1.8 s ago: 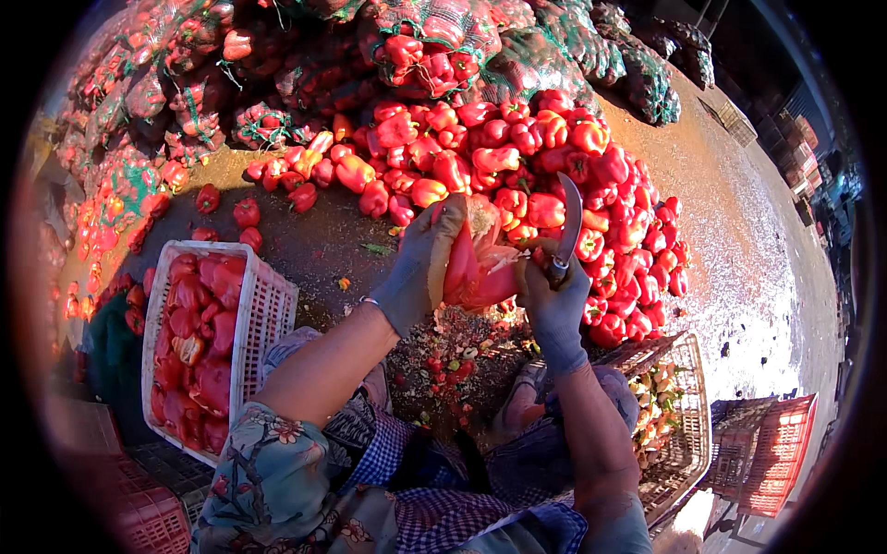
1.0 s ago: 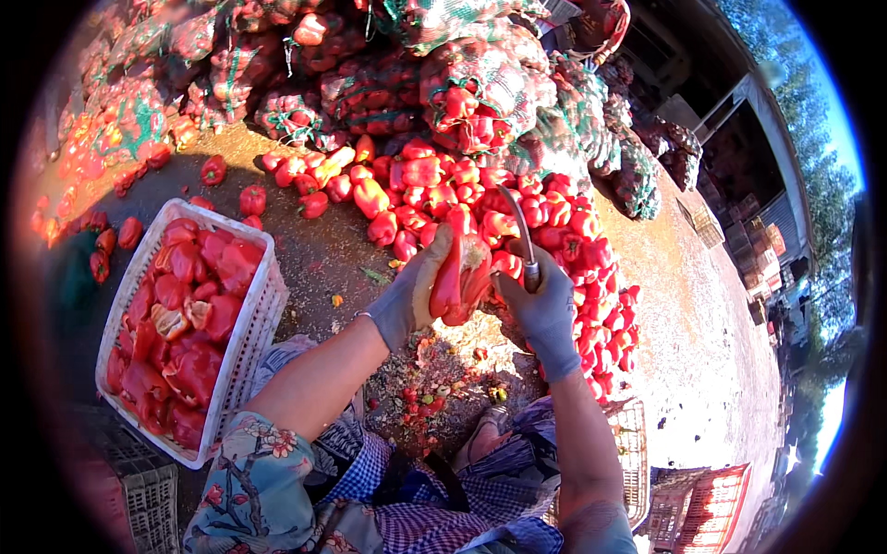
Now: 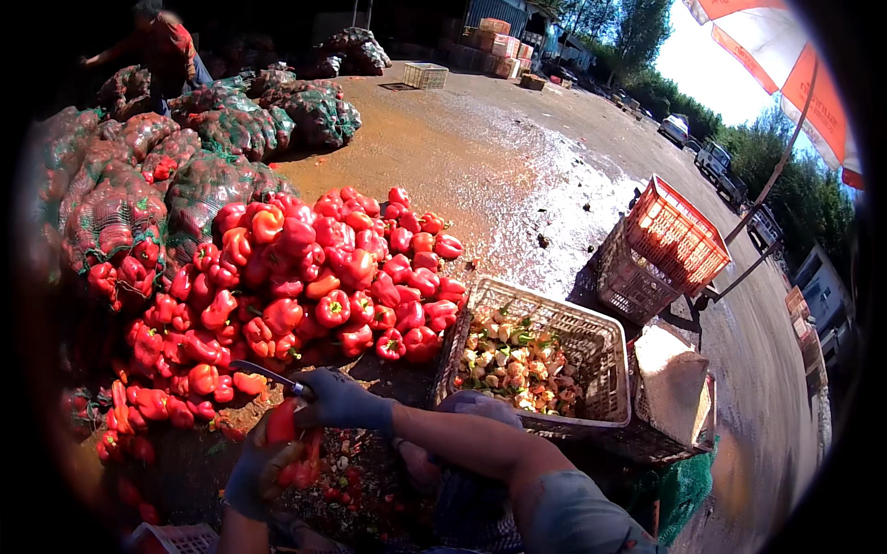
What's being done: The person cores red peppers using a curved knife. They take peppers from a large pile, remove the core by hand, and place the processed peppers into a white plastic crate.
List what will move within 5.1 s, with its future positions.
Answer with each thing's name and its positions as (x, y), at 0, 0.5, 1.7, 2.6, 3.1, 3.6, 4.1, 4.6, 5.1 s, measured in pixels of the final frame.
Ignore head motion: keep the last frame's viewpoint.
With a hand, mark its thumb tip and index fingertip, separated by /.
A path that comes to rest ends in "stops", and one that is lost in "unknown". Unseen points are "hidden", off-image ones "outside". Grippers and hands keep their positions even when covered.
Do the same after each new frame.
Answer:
curved knife: (273, 377) (272, 383) (479, 242) (469, 261) (424, 228) (438, 244) (348, 274) (282, 333) (287, 339)
right hand: (300, 419)/(293, 393) (299, 423)/(284, 395) (445, 272)/(442, 269) (433, 282)/(437, 277) (409, 261)/(415, 254) (416, 279)/(421, 275) (341, 322)/(344, 318) (283, 378)/(286, 378) (276, 374)/(279, 375)

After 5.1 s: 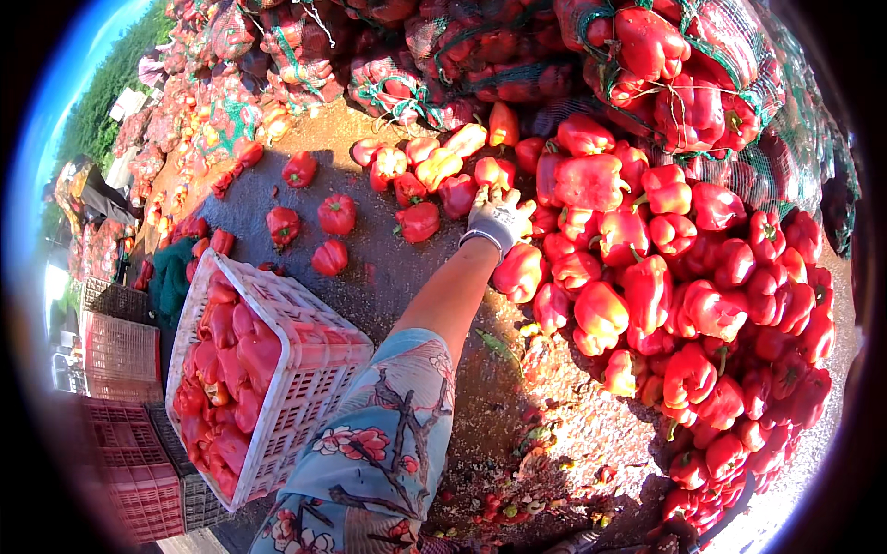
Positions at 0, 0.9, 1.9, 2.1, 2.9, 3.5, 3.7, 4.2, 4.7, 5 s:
curved knife: (703, 550) outside outside outside outside outside hidden hidden hidden hidden
large red bell pepper: (510, 216) (459, 332) outside outside outside outside outside outside (471, 544) outside
left hand: (524, 229)/(523, 202) (461, 339)/(455, 294) outside outside unknown
right hand: (658, 523)/(655, 514) outside outside outside outside outside outside outside unknown

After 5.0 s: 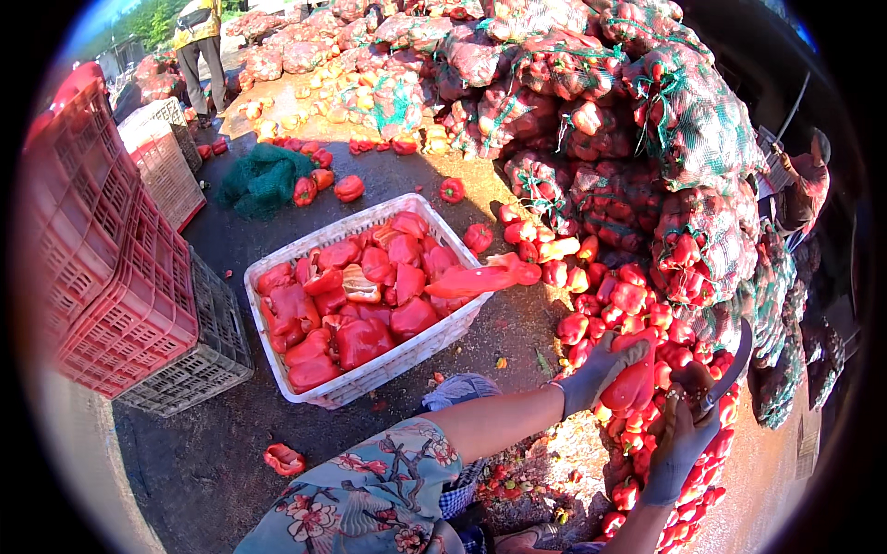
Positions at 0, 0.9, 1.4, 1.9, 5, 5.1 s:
curved knife: (733, 367) (687, 460) (677, 452) (699, 488) hidden hidden
large red bell pepper: (631, 374) (633, 485) (626, 474) (630, 488) hidden hidden
left hand: (643, 342)/(634, 341) (661, 467)/(661, 469) (655, 455)/(654, 452) (665, 458)/(653, 482) (332, 249)/(333, 228) (334, 252)/(338, 231)
right hand: (677, 398)/(693, 368) (655, 467)/(658, 457) (649, 461)/(667, 455) (668, 489)/(678, 489) unknown

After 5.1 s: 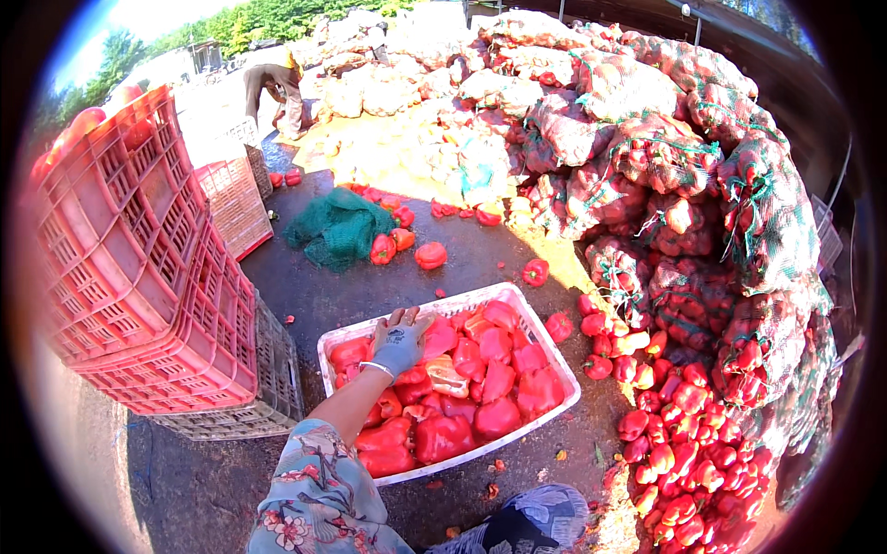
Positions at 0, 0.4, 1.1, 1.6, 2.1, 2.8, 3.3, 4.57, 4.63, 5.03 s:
orange-red bell pepper: (663, 458) (663, 458) (663, 458) (663, 458) (651, 457) outside outside (719, 520) (719, 517) outside
left hand: (427, 338)/(435, 316) (442, 353)/(444, 329) (592, 373)/(593, 358) (650, 464)/(659, 445) (650, 469)/(656, 441) outside/(711, 549) outside/(703, 544) (707, 521)/(722, 493) (712, 518)/(722, 487) outside/(688, 548)

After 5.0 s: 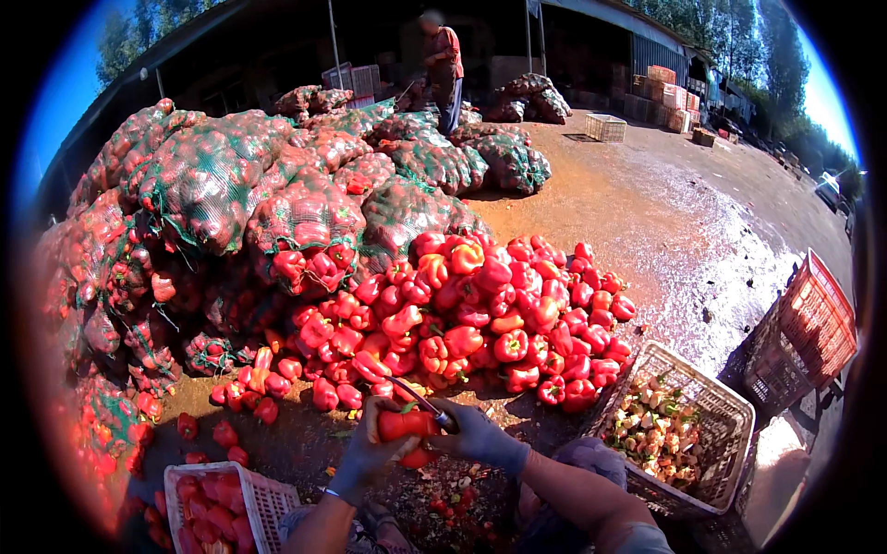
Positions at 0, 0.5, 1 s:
curved knife: (420, 399) (433, 386) (430, 377)
orange-red bell pepper: (407, 432) (411, 428) (391, 417)
left hand: (419, 438)/(396, 410) (421, 427)/(400, 403) (393, 395)/(377, 386)
right hand: (427, 438)/(422, 406) (429, 417)/(433, 409) (416, 419)/(420, 400)

